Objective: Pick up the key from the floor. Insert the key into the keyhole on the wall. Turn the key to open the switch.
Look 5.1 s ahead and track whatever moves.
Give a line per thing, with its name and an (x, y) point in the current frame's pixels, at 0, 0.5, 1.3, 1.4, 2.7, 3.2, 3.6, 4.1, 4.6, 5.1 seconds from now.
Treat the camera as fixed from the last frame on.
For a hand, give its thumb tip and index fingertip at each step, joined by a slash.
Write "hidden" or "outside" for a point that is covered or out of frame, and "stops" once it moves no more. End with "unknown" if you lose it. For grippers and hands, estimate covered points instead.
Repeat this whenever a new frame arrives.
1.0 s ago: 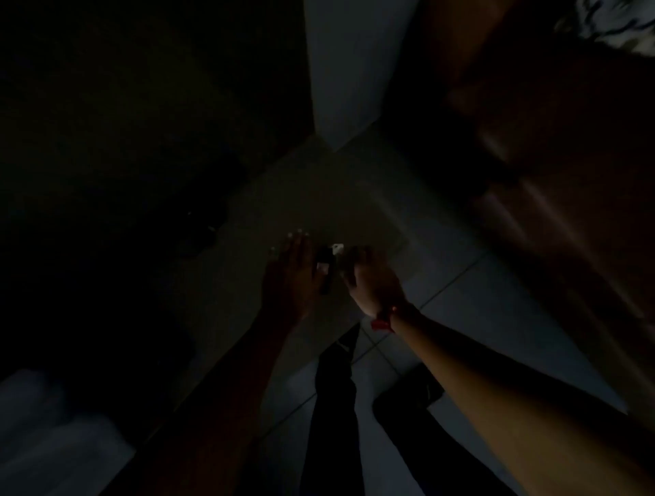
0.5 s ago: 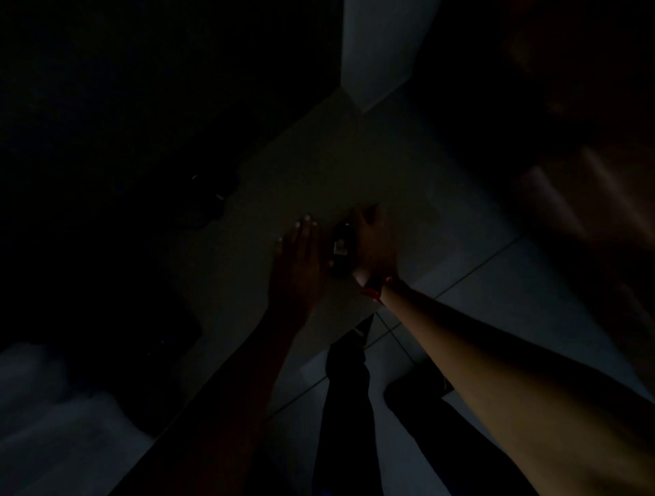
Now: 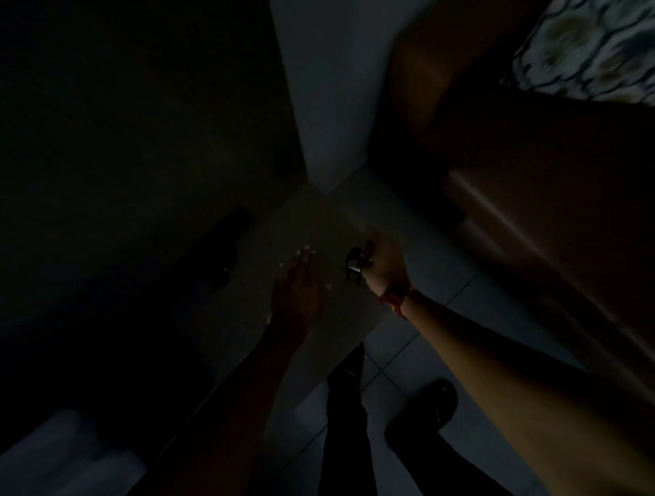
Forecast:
silver key with black tag: (354, 266) outside hidden hidden hidden hidden hidden hidden hidden hidden
left hand: (324, 282)/(310, 250) outside unknown
right hand: (356, 263)/(357, 249) outside unknown

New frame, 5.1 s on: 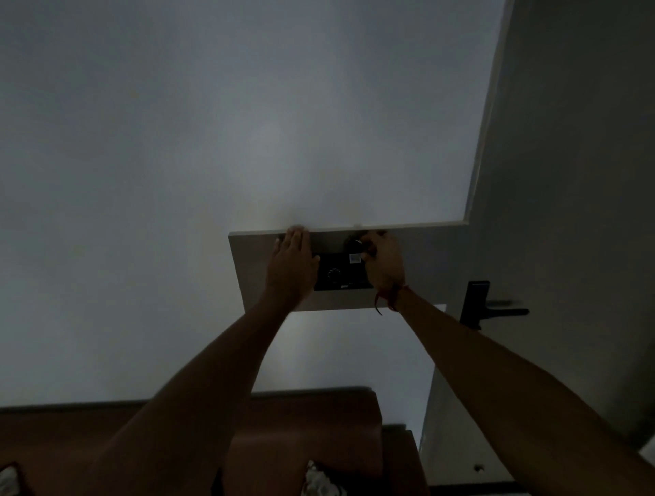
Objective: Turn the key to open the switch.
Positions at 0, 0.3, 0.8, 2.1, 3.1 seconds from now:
right hand: (371, 255)/(364, 245) (376, 249)/(368, 248) (372, 234)/(369, 229) (376, 243)/(369, 235) (368, 246)/(357, 239)

